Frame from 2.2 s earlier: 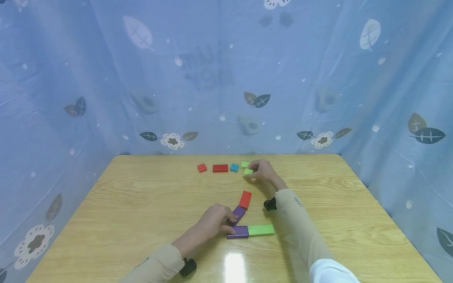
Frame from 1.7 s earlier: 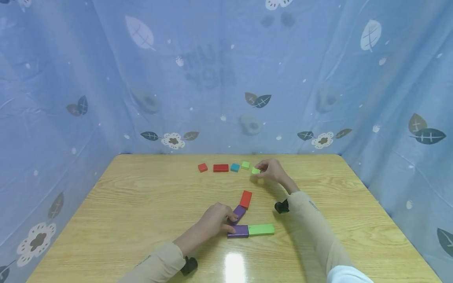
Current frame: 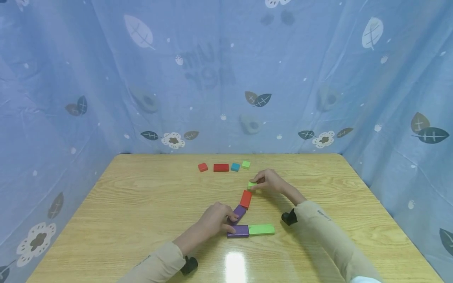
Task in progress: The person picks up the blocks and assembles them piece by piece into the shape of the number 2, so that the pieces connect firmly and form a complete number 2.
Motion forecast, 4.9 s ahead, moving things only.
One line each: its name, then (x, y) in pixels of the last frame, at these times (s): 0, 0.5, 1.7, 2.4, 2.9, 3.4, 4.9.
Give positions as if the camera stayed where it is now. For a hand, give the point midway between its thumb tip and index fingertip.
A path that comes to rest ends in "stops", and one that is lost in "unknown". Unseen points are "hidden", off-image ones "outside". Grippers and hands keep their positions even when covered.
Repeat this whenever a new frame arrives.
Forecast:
right hand: (252, 187) (248, 187) (249, 187) (252, 180) (260, 164) (250, 162) (253, 159)

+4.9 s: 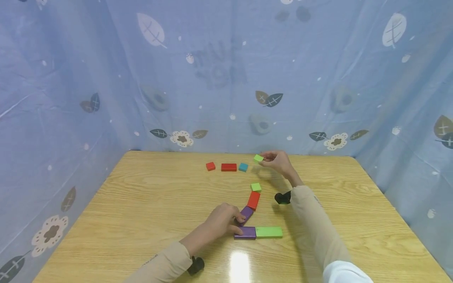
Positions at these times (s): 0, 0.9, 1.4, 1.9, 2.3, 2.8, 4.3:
small green square block: (258, 159) (254, 164) (250, 173) (251, 177) stops
right hand: (262, 160) (258, 166) (255, 174) (255, 175) (254, 176) (254, 177) (245, 166)

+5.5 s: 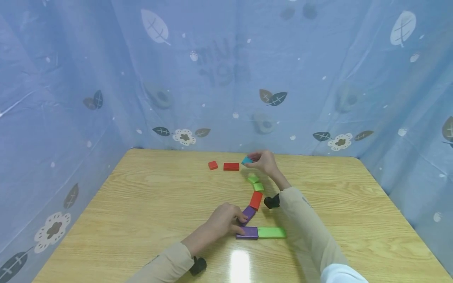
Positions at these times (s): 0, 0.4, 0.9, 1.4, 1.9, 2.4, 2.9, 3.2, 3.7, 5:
small blue square block: (247, 161) (244, 165) (244, 170) (244, 171) (245, 173) stops
right hand: (247, 161) (244, 166) (244, 172) (245, 172) (245, 174) (248, 165) (258, 151) (252, 154) (250, 154) (235, 166)

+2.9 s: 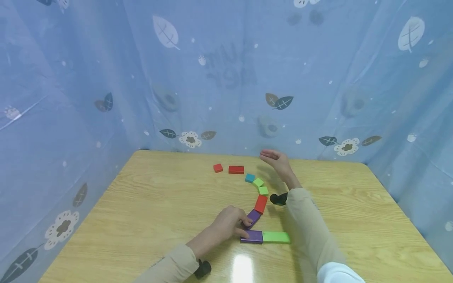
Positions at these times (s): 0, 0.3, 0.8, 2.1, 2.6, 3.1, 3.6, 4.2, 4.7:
long dark red block: (236, 170) (236, 170) (236, 170) (235, 169) (234, 164) (245, 161) (244, 166) (238, 170) (237, 174)
right hand: (263, 154) (257, 157) (255, 157) (240, 169) (239, 166) (249, 163) (248, 168) (241, 172) (240, 175)

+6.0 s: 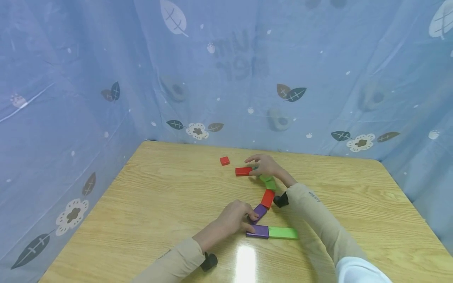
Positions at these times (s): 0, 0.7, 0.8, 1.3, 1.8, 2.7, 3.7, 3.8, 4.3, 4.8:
small red square block: (224, 160) (224, 160) (224, 160) (224, 160) (224, 160) (224, 160) (225, 161) (225, 161) (226, 161) (215, 155)
left hand: (258, 227) (258, 229) (258, 229) (258, 229) (258, 228) (233, 149) (223, 160) (224, 160) (225, 163) (215, 157)
right hand: (249, 169) (279, 168) (285, 171) (294, 209) (289, 241) stops

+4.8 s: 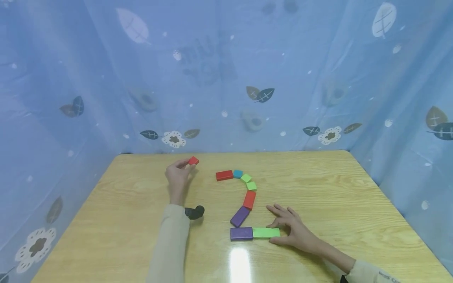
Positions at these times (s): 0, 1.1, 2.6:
small red square block: (193, 161) (203, 178) (211, 178)
left hand: (193, 163) (204, 180) (211, 181)

